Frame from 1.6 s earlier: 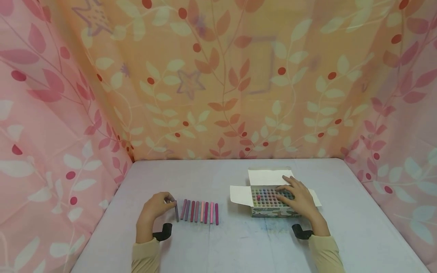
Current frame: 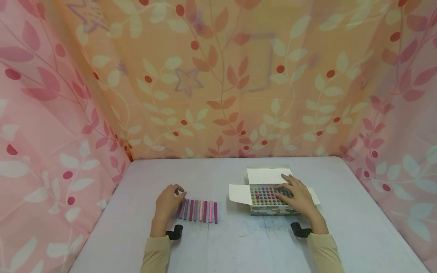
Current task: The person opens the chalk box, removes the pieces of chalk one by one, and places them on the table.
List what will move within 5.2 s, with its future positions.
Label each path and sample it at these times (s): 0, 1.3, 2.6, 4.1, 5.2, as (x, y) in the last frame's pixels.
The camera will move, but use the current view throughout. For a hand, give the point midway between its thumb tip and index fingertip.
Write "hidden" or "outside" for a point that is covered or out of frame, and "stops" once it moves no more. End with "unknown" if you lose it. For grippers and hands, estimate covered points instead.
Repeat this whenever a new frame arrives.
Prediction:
dark pink chalk stick: (257, 197) (257, 197) (258, 194) (187, 192) hidden
left hand: (183, 194) (241, 192) (259, 192) (184, 187) unknown

